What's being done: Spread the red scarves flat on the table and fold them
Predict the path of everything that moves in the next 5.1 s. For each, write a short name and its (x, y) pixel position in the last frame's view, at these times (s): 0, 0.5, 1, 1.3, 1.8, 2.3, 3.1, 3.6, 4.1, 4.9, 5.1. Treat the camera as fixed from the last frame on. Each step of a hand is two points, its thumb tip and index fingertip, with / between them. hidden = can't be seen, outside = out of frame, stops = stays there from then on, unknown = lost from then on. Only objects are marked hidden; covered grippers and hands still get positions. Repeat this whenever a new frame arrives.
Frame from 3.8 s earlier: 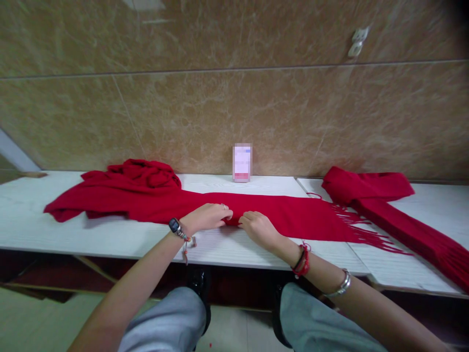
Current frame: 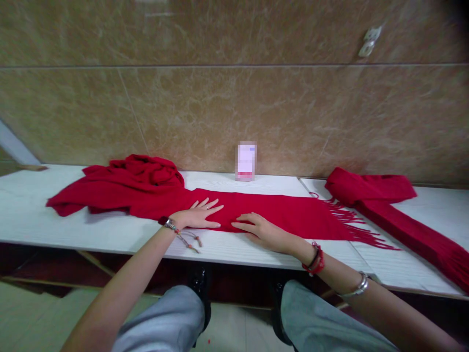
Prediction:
red fringed scarf: (209, 209) (203, 207) (198, 204) (198, 203) (203, 190) (223, 205) (228, 206) (225, 212) (223, 212) (217, 214) (218, 215)
left hand: (219, 228)/(223, 208) (240, 213)/(238, 201) (260, 194)/(258, 194) (261, 192)/(260, 192) (285, 162)/(285, 161) (310, 188)/(311, 189) (296, 227)/(303, 215) (295, 229)/(309, 230) (272, 222)/(289, 210) (286, 250)/(292, 238) (296, 230)/(294, 220)
right hand: (246, 233)/(231, 226) (288, 235)/(279, 229) (278, 231)/(273, 228) (277, 228)/(276, 229) (303, 205)/(289, 192) (348, 225)/(332, 210) (342, 229)/(325, 223) (342, 228)/(329, 223) (345, 235)/(330, 233) (342, 239)/(328, 237) (338, 238)/(326, 233)

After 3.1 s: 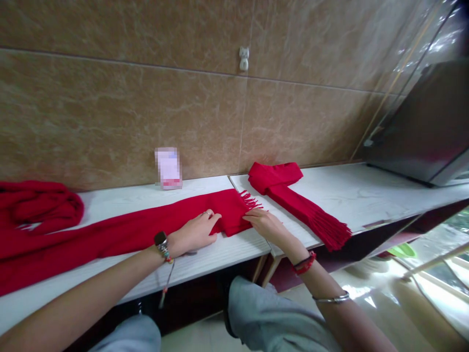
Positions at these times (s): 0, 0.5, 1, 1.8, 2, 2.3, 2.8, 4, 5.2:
red fringed scarf: (132, 232) (125, 242) (124, 242) (112, 248) (111, 250) (118, 241) (118, 234) (114, 239) (121, 237)
left hand: (215, 232)/(222, 217) (207, 236)/(223, 231) (192, 233)/(210, 215) (200, 261)/(210, 244) (205, 238)/(209, 226) (215, 224)/(211, 203) (188, 231)/(199, 220) (204, 226)/(206, 210) (211, 219)/(204, 205)
right hand: (252, 221)/(242, 219) (251, 220)/(243, 218) (252, 226)/(243, 227) (250, 231)/(242, 232) (244, 232)/(238, 230) (223, 231)/(217, 219) (227, 229)/(219, 219) (246, 226)/(231, 227) unknown

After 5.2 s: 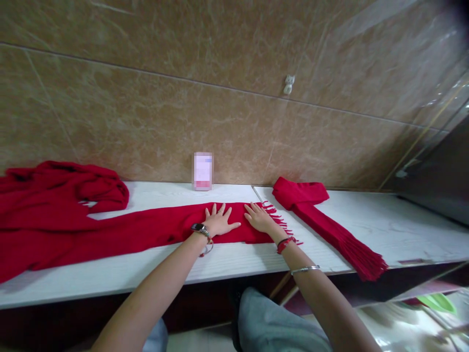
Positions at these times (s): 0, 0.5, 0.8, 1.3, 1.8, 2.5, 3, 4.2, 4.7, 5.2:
red fringed scarf: (160, 225) (156, 227) (153, 227) (151, 228) (140, 224) (142, 222) (145, 225) (148, 225) stops
left hand: (240, 223)/(231, 208) (236, 231)/(229, 212) (228, 225)/(224, 205) (171, 224)/(172, 212) (154, 248)/(168, 229) (179, 235)/(190, 220) (195, 233)/(202, 227) (203, 234)/(208, 230) (203, 237)/(210, 237) (207, 235)/(215, 233)

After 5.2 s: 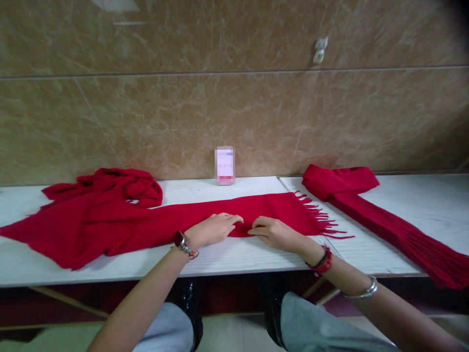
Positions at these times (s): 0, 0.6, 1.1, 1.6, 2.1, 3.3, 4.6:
left hand: (236, 228)/(242, 225) (233, 231)/(242, 231) (233, 222)/(244, 225) (232, 219)/(238, 214) (221, 215)/(225, 212) (228, 202)/(234, 199) (221, 204)/(226, 197)
right hand: (256, 233)/(247, 235) (258, 233)/(248, 236) (258, 234)/(247, 238) (258, 234)/(249, 239) (258, 234)/(249, 239) (257, 233)/(244, 226) (258, 234)/(244, 232)

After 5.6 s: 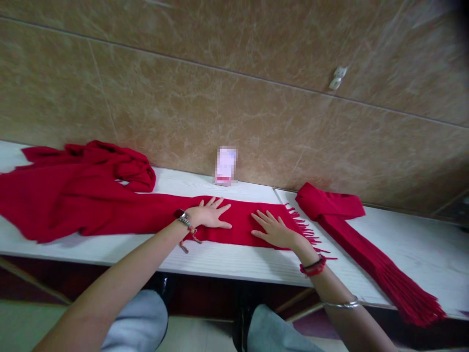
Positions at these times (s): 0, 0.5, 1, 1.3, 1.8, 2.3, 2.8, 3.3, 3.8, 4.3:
red fringed scarf: (172, 211) (168, 212) (167, 214) (168, 213) (168, 212) (167, 213) (166, 211) (162, 208) stops
left hand: (231, 232)/(230, 208) (226, 240)/(230, 216) (212, 231)/(224, 232) (216, 229)/(220, 229) (216, 233)/(218, 232) (215, 234)/(214, 235) (189, 229)/(201, 231) (188, 230)/(193, 229) (176, 225)/(183, 223) (186, 222)/(195, 217)
right hand: (251, 233)/(250, 215) (247, 234)/(245, 217) (244, 242)/(232, 235) (241, 238)/(235, 233) (242, 239)/(238, 240) (241, 240)/(235, 239) (241, 245)/(228, 240) (209, 237)/(209, 232) (213, 230)/(214, 233) (214, 225)/(213, 223)

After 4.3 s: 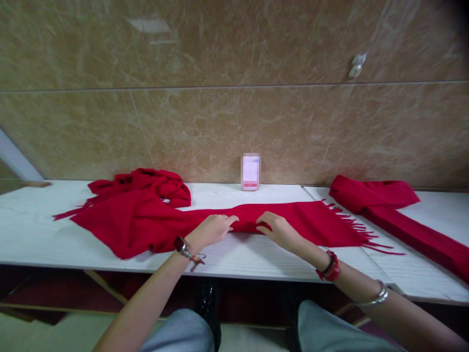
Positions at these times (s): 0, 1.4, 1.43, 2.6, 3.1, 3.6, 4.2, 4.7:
red fringed scarf: (205, 216) (207, 216) (207, 216) (214, 217) (214, 218) (215, 224) (216, 221) (212, 224)
left hand: (230, 228)/(237, 222) (222, 222)/(222, 222) (222, 222)/(222, 222) (215, 228)/(218, 224) (211, 223)/(213, 225) (206, 242)/(212, 246) (211, 240)/(221, 242) (221, 259)/(232, 250)
right hand: (257, 228)/(255, 227) (242, 227)/(242, 233) (242, 227)/(242, 233) (234, 231)/(231, 225) (237, 229)/(236, 230) (242, 248)/(240, 251) (248, 236)/(241, 239) (242, 229)/(235, 227)

